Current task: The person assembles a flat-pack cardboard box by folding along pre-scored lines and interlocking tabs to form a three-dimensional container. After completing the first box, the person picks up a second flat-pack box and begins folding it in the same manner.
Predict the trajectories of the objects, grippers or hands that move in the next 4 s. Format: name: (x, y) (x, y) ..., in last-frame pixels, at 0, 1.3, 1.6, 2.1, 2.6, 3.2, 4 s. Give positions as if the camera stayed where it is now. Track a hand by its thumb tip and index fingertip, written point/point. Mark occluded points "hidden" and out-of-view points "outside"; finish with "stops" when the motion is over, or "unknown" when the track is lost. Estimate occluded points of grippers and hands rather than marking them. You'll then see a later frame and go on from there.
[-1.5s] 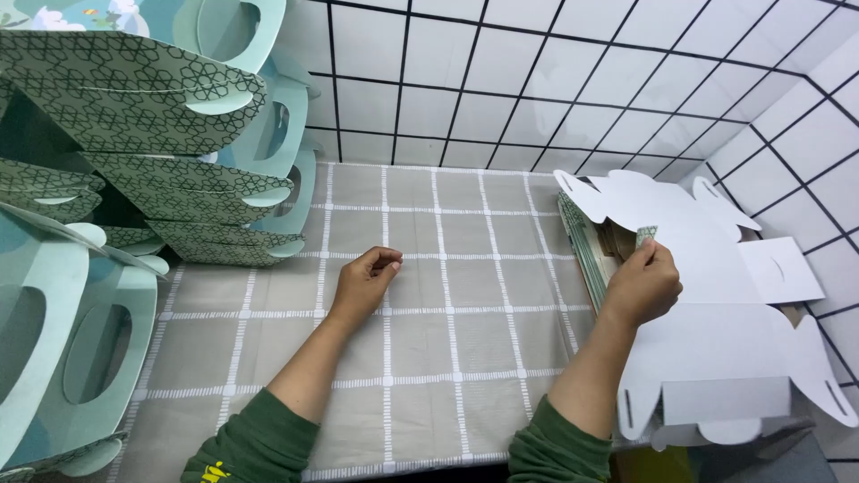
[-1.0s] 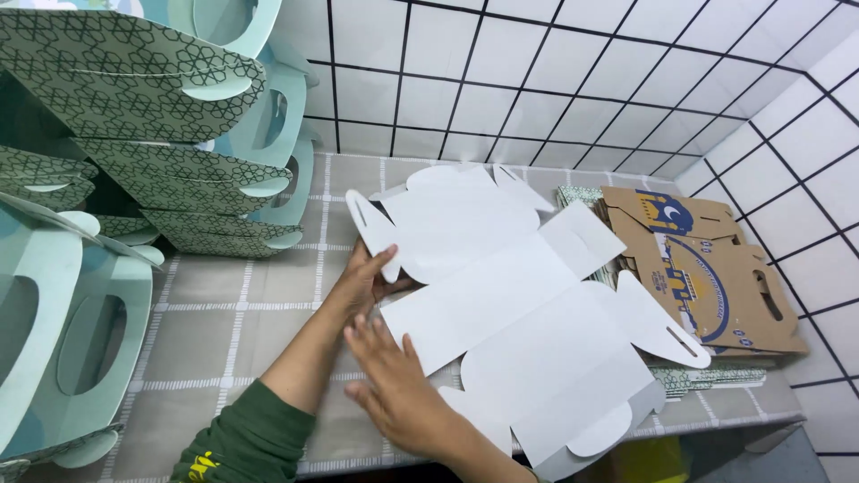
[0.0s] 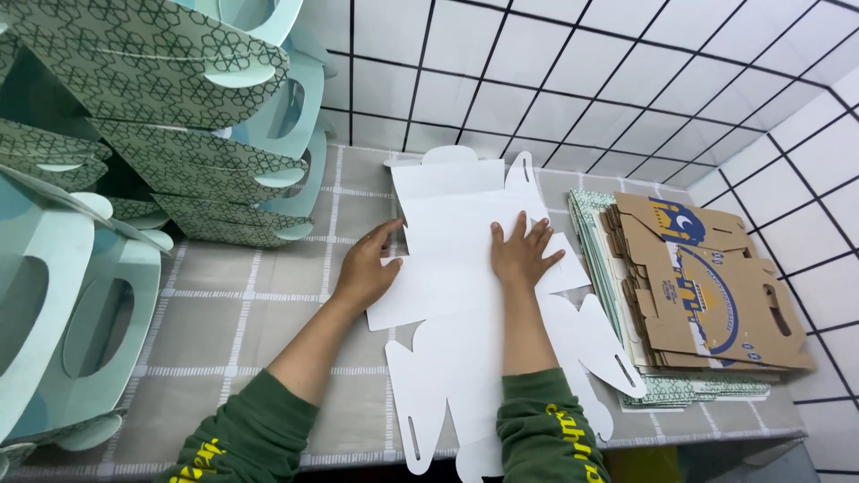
teal and white cardboard gift box: (470, 284) (459, 270) (456, 292) (446, 300) (463, 249) (454, 237) (455, 239)
left hand: (398, 262)/(401, 220) (368, 244)/(356, 194) (349, 223)/(331, 190) (357, 212)/(349, 181) (421, 281)/(418, 252) (389, 253)/(378, 220) (367, 234)/(349, 212)
right hand: (497, 223)/(524, 217) (542, 200)/(548, 196) (574, 264)/(563, 253) (469, 254)/(479, 246) (494, 235)/(503, 219) (426, 228)/(438, 208) (410, 253)/(429, 234)

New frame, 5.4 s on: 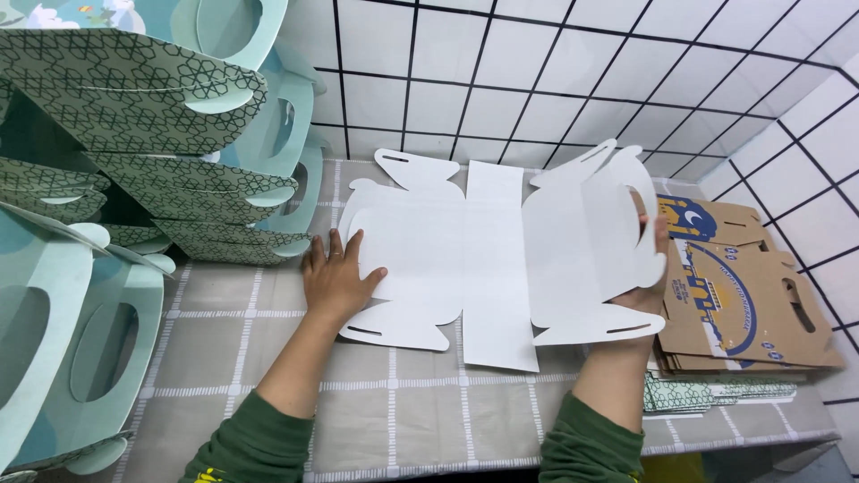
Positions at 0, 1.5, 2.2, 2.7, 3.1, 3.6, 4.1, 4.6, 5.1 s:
teal and white cardboard gift box: (494, 262) (471, 253) (477, 255) (477, 257) (477, 257) (477, 255) (475, 254) (467, 246) (463, 235)
left hand: (381, 269)/(356, 235) (376, 288)/(361, 237) (340, 227)/(340, 217) (430, 300)/(415, 271) (448, 290)/(436, 261) (441, 247)/(422, 217) (399, 289)/(402, 237) (375, 256)/(358, 249) (362, 235)/(365, 253)
right hand: (603, 230)/(593, 236) (501, 229)/(518, 214) (510, 230)/(523, 218) (510, 231)/(523, 218) (487, 235)/(511, 221) (494, 239)/(507, 224) (457, 296)/(473, 255) (476, 323)/(451, 259) (450, 269)/(453, 248)

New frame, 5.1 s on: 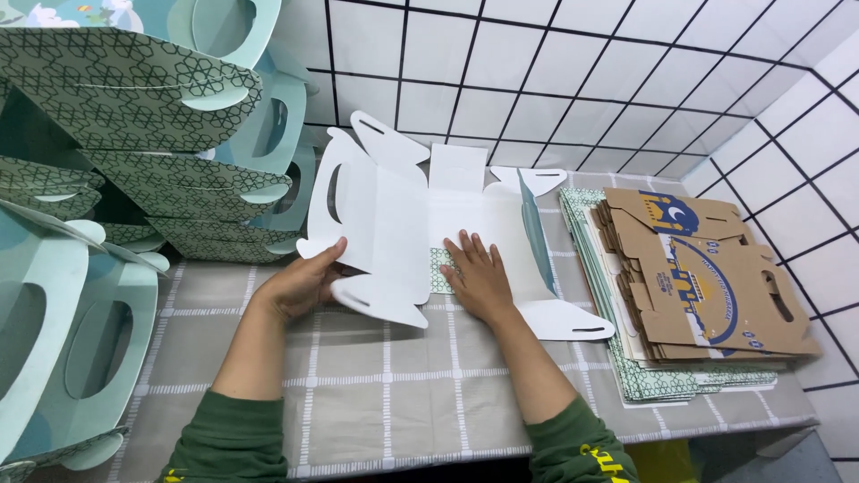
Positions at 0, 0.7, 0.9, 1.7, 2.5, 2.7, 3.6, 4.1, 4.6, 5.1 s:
teal and white cardboard gift box: (454, 231) (447, 248) (443, 249) (456, 264) (455, 265) (455, 262) (463, 259) (467, 287) (456, 304) (439, 272)
left hand: (355, 230)/(358, 249) (311, 214)/(334, 219) (298, 227)/(325, 227) (433, 318)/(430, 282) (411, 300)/(384, 250) (412, 298)/(383, 251) (451, 324)/(439, 286) (403, 277)/(384, 245) (378, 244)/(346, 209) (382, 239)/(381, 240)
right hand: (441, 265)/(444, 244) (453, 275)/(435, 319) (461, 264)/(467, 247) (551, 238)/(540, 227) (437, 244)/(447, 222) (394, 260)/(395, 236) (452, 212)/(469, 198) (441, 241)/(456, 221) (458, 251)/(479, 227) (498, 246)/(512, 222)

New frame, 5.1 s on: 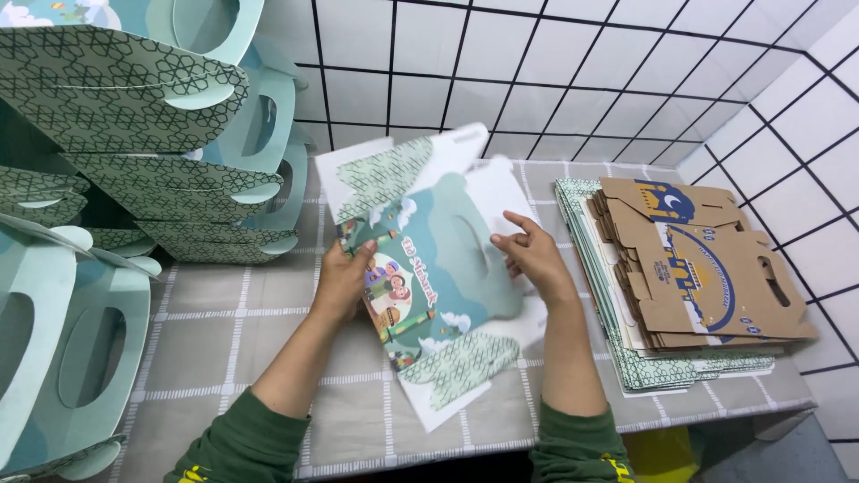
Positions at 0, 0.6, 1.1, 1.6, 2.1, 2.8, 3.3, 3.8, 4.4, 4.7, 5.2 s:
teal and white cardboard gift box: (436, 268) (460, 232) (445, 287) (430, 294) (439, 298) (433, 283) (436, 302) (433, 298) (451, 285) (448, 242) (450, 238)
left hand: (377, 237)/(376, 238) (303, 228)/(355, 209) (354, 249)/(360, 246) (272, 215)/(343, 207) (382, 256)/(364, 232) (383, 255)/(370, 236) (407, 261)/(397, 253) (414, 276)/(370, 232) (375, 286)/(360, 202) (346, 232)/(333, 215) (361, 275)/(371, 240)
right hand: (494, 240)/(507, 216) (556, 218)/(561, 210) (618, 234)/(602, 225) (542, 255)/(589, 228) (502, 240)/(499, 233) (438, 251)/(460, 221) (433, 267)/(448, 231) (457, 240)/(475, 219) (548, 233)/(546, 222) (555, 184)/(546, 179) (526, 219)/(550, 192)

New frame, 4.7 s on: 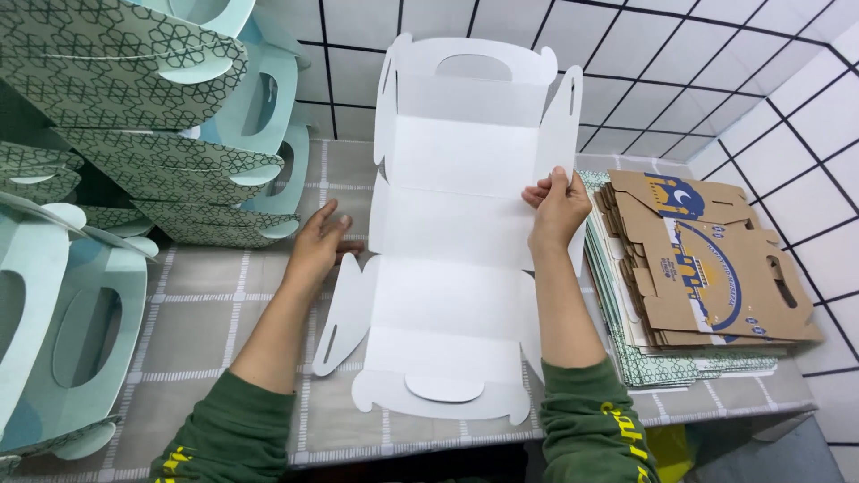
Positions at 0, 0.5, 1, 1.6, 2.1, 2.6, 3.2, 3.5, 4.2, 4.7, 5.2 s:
teal and white cardboard gift box: (450, 231) (451, 227) (440, 210) (426, 199) (427, 193) (431, 190) (430, 187) (436, 188) (450, 210) (451, 211) (491, 219)
left hand: (346, 218)/(332, 200) (360, 262)/(371, 227) (368, 207)/(372, 196) (419, 232)/(399, 206) (414, 229)/(384, 195) (416, 244)/(393, 214) (444, 267)/(432, 236) (402, 256)/(406, 220) (366, 239)/(387, 220) (365, 221)/(381, 189) (364, 228)/(347, 225)
right hand: (560, 174)/(552, 169) (530, 210)/(555, 182) (496, 239)/(507, 224) (444, 227)/(462, 208) (451, 217)/(467, 198) (533, 214)/(543, 213) (445, 232)/(441, 225) (458, 237)/(467, 207) (537, 216)/(580, 190) (516, 207)/(572, 194) (567, 211)/(626, 213)

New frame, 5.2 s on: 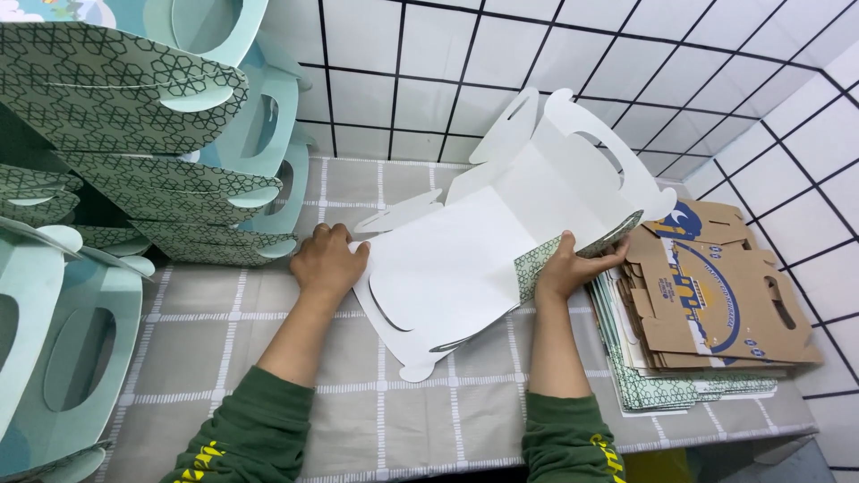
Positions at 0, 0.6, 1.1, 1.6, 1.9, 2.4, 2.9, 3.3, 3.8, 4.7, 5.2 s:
teal and white cardboard gift box: (490, 239) (495, 240) (472, 189) (424, 183) (428, 181) (438, 193) (442, 197) (439, 199) (432, 191) (440, 192) (440, 190)
left hand: (363, 245)/(346, 242) (351, 200)/(362, 213) (447, 273)/(407, 212) (393, 232)/(389, 207) (386, 230)/(405, 203) (393, 247)/(380, 207) (420, 253)/(420, 236) (423, 254)/(431, 262) (410, 264)/(420, 238) (361, 246)/(367, 222) (365, 240)/(374, 234)
right hand: (566, 231)/(624, 235) (568, 230)/(624, 237) (508, 224)/(558, 227) (447, 258)/(501, 219) (472, 235)/(508, 210) (541, 248)/(607, 215) (525, 244)/(544, 223) (485, 247)/(502, 242) (497, 242)/(513, 236) (487, 241)/(515, 204) (492, 246)/(512, 220)

